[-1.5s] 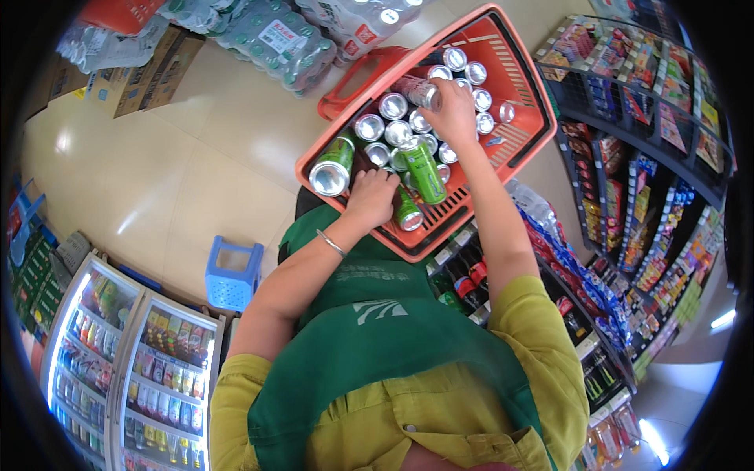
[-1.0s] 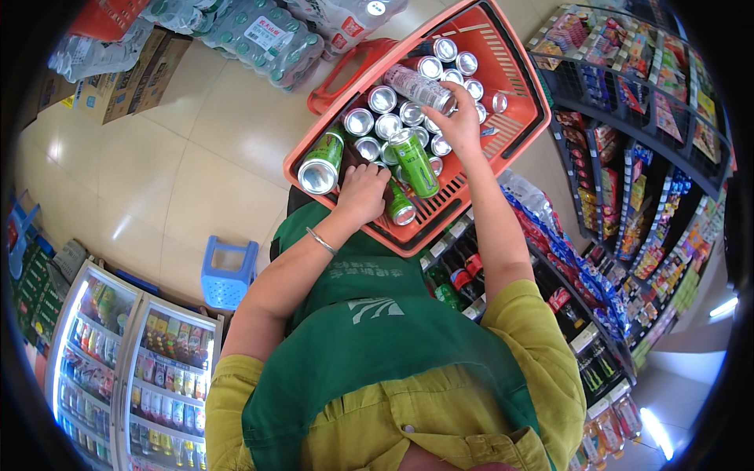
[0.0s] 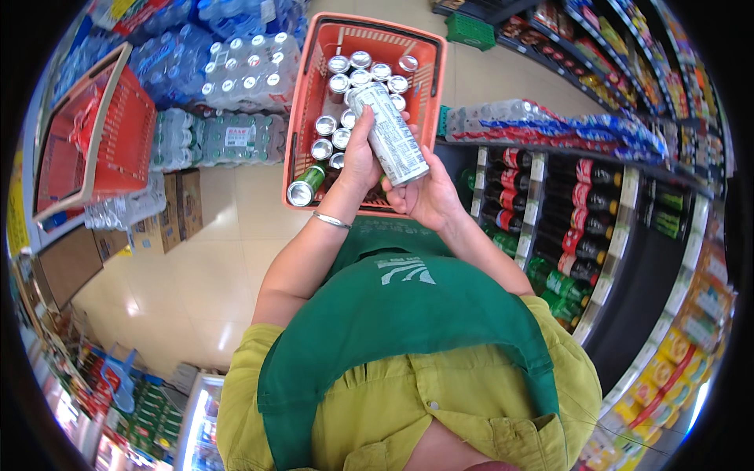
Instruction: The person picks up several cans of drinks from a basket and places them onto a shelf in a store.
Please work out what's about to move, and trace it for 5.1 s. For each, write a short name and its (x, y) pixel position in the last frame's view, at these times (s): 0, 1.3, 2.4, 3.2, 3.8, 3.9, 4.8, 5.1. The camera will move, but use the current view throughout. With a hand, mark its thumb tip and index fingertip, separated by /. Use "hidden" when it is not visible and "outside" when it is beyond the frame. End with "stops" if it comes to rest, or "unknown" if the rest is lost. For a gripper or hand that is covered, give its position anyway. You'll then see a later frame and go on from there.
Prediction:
white Monster can: (389, 133) (454, 203) (436, 203) (430, 202) (611, 266) (626, 277) (652, 243) (652, 236)
left hand: (358, 106)/(399, 110) (451, 156)/(456, 172) (435, 155)/(432, 161) (433, 155)/(431, 164) (527, 223)/(531, 206) (518, 233)/(521, 219) (609, 269)/(632, 257) (610, 264)/(633, 251)
right hand: (427, 145)/(387, 156) (476, 201)/(432, 214) (460, 195)/(419, 208) (451, 194)/(411, 207) (614, 272)/(603, 242) (629, 284)/(627, 259) (650, 242)/(658, 232) (647, 237)/(659, 230)

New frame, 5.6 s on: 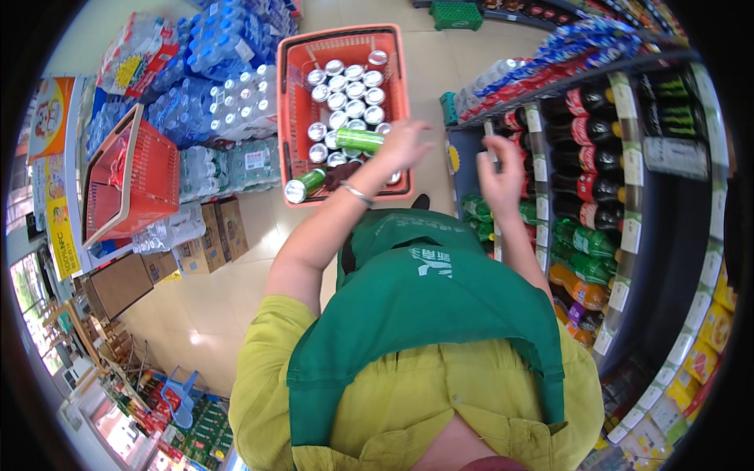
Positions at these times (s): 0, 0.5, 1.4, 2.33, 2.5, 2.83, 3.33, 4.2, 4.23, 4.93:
white Monster can: hidden hidden (347, 102) (340, 96) (335, 109) (304, 140) (325, 153) (296, 160) (294, 161) (288, 173)
white Monster can: hidden hidden hidden hidden hidden hidden hidden (333, 151) (330, 153) (314, 153)
left hand: (429, 144)/(428, 129) (342, 172)/(342, 159) (348, 162)/(344, 164) (334, 126)/(343, 129) (322, 108)/(346, 110) (298, 126)/(314, 129) (326, 139)/(331, 141) (273, 156)/(316, 146) (271, 160)/(313, 148) (263, 172)/(312, 178)
right hand: (485, 155)/(489, 140) (384, 156)/(375, 134) (341, 117)/(349, 97) (350, 100)/(361, 81) (355, 106)/(363, 100) (349, 115)/(356, 114) (364, 118)/(363, 102) (346, 158)/(349, 157) (342, 163)/(346, 157) (365, 149)/(366, 126)

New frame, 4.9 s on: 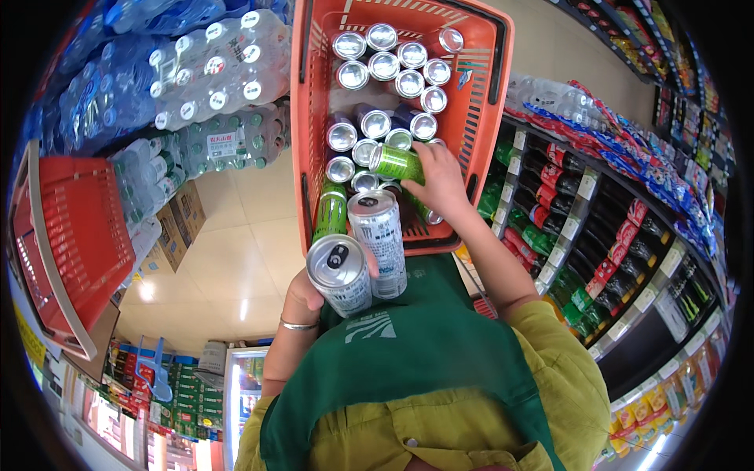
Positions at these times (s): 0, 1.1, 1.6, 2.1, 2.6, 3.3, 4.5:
white Monster can: (341, 274) (377, 261) (374, 273) (377, 285) (386, 292) (367, 295) (498, 338)
white Monster can: (379, 241) (399, 215) (387, 226) (388, 238) (398, 247) (395, 273) (528, 315)
green drink can: (397, 164) (415, 126) (432, 54) (420, 67) stops
left hand: (309, 293)/(369, 268) (348, 291)/(406, 227) (349, 312)/(411, 257) (356, 326)/(411, 271) (368, 330)/(418, 273) (339, 319)/(394, 263) (511, 335)/(519, 321)
right hand: (409, 179)/(416, 147) (421, 148)/(427, 113) (425, 77)/(445, 44) (428, 106)/(427, 77) (409, 142)/(387, 121) (409, 189)/(398, 177) (551, 304)/(536, 304)

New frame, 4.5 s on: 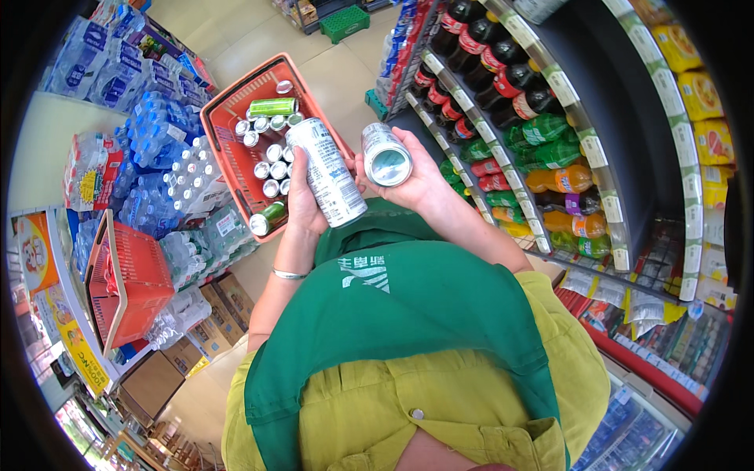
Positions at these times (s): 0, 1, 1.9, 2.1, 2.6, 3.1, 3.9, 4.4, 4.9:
white Monster can: (326, 172) (357, 126) (375, 102) (386, 101) (415, 98) (426, 101) (417, 99) (432, 84) (439, 84)
white Monster can: (384, 154) (416, 126) (506, 76) (513, 77) (538, 80) (592, 68) (573, 16) (560, 10) hidden
left hand: (289, 147)/(340, 152) (324, 97)/(370, 116) (349, 79)/(384, 96) (362, 78)/(393, 91) (389, 71)/(421, 91) (406, 76)/(433, 97) (395, 81)/(422, 100) (408, 64)/(439, 84) (414, 66)/(441, 79)
right hand: (393, 128)/(364, 136) (419, 111)/(388, 118) (523, 71)/(482, 63) (527, 68)/(487, 61) (548, 71)/(513, 61) (600, 67)/(570, 51) (563, 14)/(569, 7) (561, 16)/(565, 7) (442, 123)/(435, 75)

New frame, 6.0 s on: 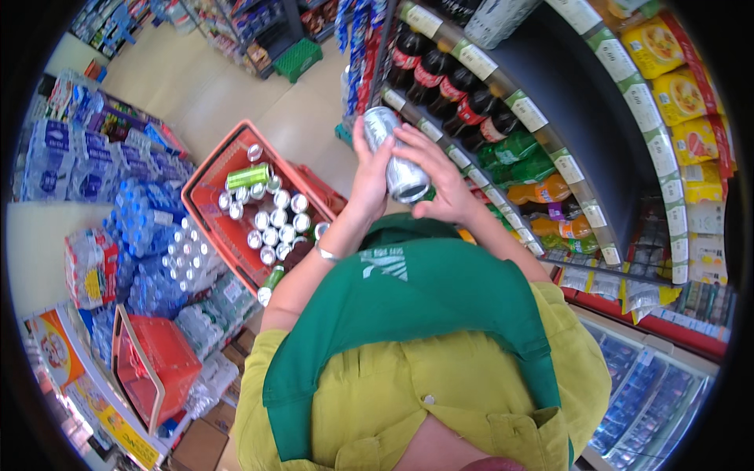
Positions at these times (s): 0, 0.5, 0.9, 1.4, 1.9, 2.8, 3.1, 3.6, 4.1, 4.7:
white Monster can: (495, 20) (495, 20) (495, 20) (495, 20) (495, 20) (486, 17) (497, 72) (448, 112) (445, 112) (551, 115)
white Monster can: (395, 154) (547, 86) (539, 54) (532, 43) (531, 42) stops
left hand: (384, 136)/(365, 120) (486, 71)/(476, 29) (475, 67)/(466, 35) (451, 90)/(446, 64) (437, 101)/(431, 78) (426, 104)/(422, 85) (447, 94)/(425, 45) (472, 151)/(440, 67) (471, 148)/(437, 70) (496, 78)/(482, 41)
right hand: (403, 207)/(403, 143) (550, 84)/(541, 72) (530, 49)/(553, 35) (517, 41)/(564, 30) (517, 41)/(556, 30) (471, 22)/outside (527, 74)/(562, 60) (476, 86)/(452, 81) (472, 86)/(442, 82) (587, 121)/(568, 104)

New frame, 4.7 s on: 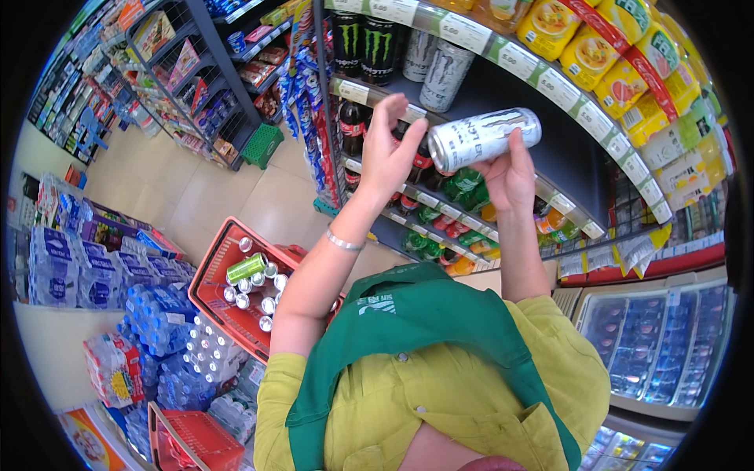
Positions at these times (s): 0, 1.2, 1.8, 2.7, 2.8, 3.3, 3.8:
white Monster can: (484, 138) (421, 61) (414, 60) (408, 70) stops
left hand: (425, 128)/(405, 97) (423, 92)/(400, 55) (423, 97)/(401, 69) (326, 321)/(309, 313) (327, 327)/(307, 319) (323, 327)/(311, 329) (317, 324)/(302, 318)
right hand: (516, 129)/(497, 121) (445, 90)/(463, 60) (445, 91)/(455, 56) (344, 292)/(335, 288) (333, 303)/(325, 301) (304, 309)/(309, 318) (273, 291)/(273, 286)

